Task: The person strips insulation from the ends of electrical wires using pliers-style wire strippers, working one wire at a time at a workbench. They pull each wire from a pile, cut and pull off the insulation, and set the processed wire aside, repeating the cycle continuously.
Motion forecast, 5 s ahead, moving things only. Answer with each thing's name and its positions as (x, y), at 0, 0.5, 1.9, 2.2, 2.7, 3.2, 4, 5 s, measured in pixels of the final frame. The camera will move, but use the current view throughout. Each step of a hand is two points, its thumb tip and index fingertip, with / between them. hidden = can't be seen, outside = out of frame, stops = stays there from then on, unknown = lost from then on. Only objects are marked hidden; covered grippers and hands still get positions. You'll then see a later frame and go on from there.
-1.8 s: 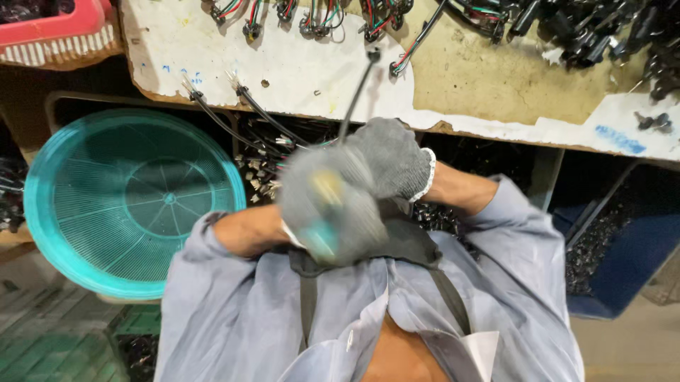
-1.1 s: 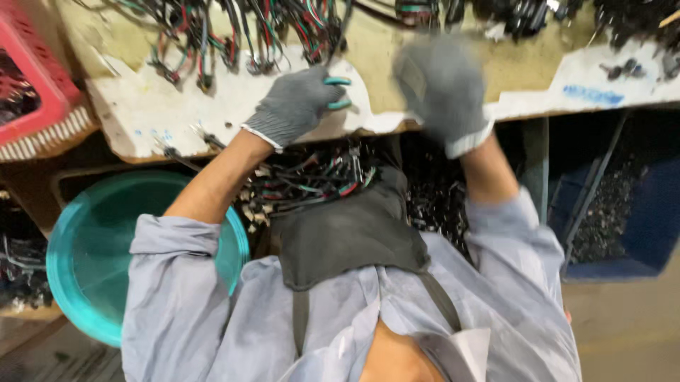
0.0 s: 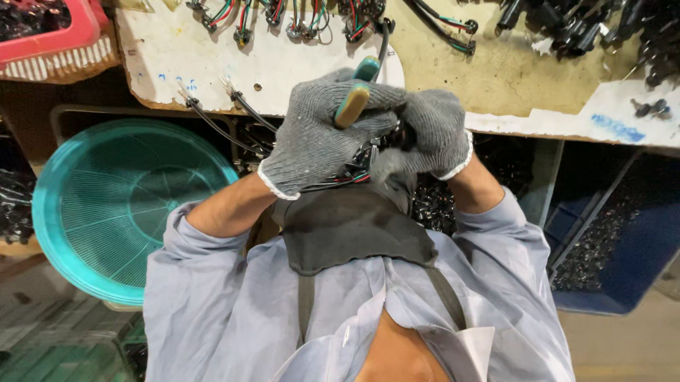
teal-handled wire strippers: (357, 93) (332, 110) (328, 65) (331, 56) (298, 56) (331, 89) (316, 174) (325, 71)
black cable with colored leads: (384, 48) (366, 63) hidden hidden hidden hidden hidden hidden
black cable with colored leads: hidden hidden (336, 16) (336, 16) (376, 27) (386, 51) (346, 86) hidden
black plastic socket housing: hidden hidden hidden outside (374, 122) (380, 125) hidden hidden
left hand: (395, 121)/(398, 92) (351, 140)/(355, 110) (333, 76)/(336, 59) (345, 79)/(342, 58) (343, 105)/(352, 70) (357, 117)/(364, 87) (370, 208)/(366, 191) (335, 88)/(327, 73)
right hand: (375, 177)/(379, 99) (362, 168)/(364, 124) (501, 35)/(492, 18) outside (355, 128)/(365, 102) (354, 161)/(355, 94) (346, 191)/(346, 168) outside

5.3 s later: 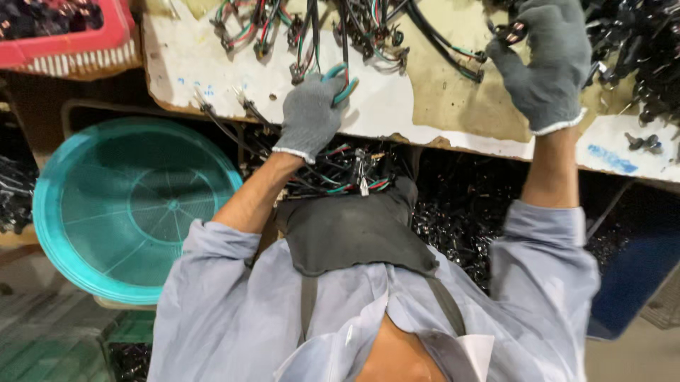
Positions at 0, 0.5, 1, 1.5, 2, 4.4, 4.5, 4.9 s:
teal-handled wire strippers: (341, 83) (313, 98) (285, 124) (393, 140) (347, 76) (395, 63) (394, 52) (344, 39)
black cable with colored leads: (344, 40) (356, 71) (400, 82) (254, 149) hidden hidden hidden hidden
black plastic socket housing: (511, 33) (389, 141) (387, 159) hidden hidden hidden hidden hidden
black plastic socket housing: hidden hidden hidden hidden hidden hidden (526, 11) (437, 106)
left hand: (345, 106)/(341, 89) (353, 129)/(355, 104) (280, 133)/(292, 118) (416, 173)/(407, 156) (350, 94)/(348, 79) (394, 81)/(385, 65) (394, 72)/(388, 60) (380, 72)/(382, 51)
right hand: (490, 42)/(517, 28) (371, 164)/(378, 126) (353, 179)/(381, 156) (349, 217)/(341, 180) (543, 43)/(548, 41) unknown

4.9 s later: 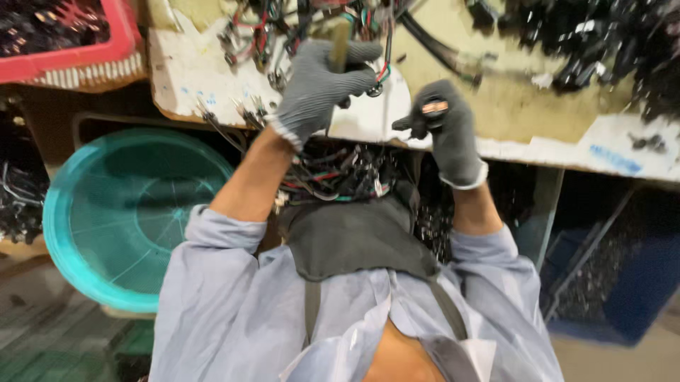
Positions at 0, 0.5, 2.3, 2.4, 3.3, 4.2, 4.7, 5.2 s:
teal-handled wire strippers: (340, 48) (351, 114) (365, 102) (369, 92) (353, 116) hidden hidden (327, 46)
black cable with colored leads: (389, 32) (391, 85) hidden hidden hidden hidden hidden hidden
black cable with colored leads: hidden hidden (362, 68) (363, 64) (340, 81) (368, 92) hidden hidden
black plastic socket housing: (433, 110) (389, 151) hidden hidden hidden hidden hidden hidden
black plastic socket housing: hidden hidden hidden (487, 10) (385, 153) hidden hidden hidden
left hand: (376, 78)/(377, 58) (372, 144)/(380, 122) (364, 117)/(353, 111) (371, 110)/(357, 101) (371, 143)/(358, 128) unknown
right hand: (424, 107)/(421, 98) (365, 183)/(365, 123) unknown

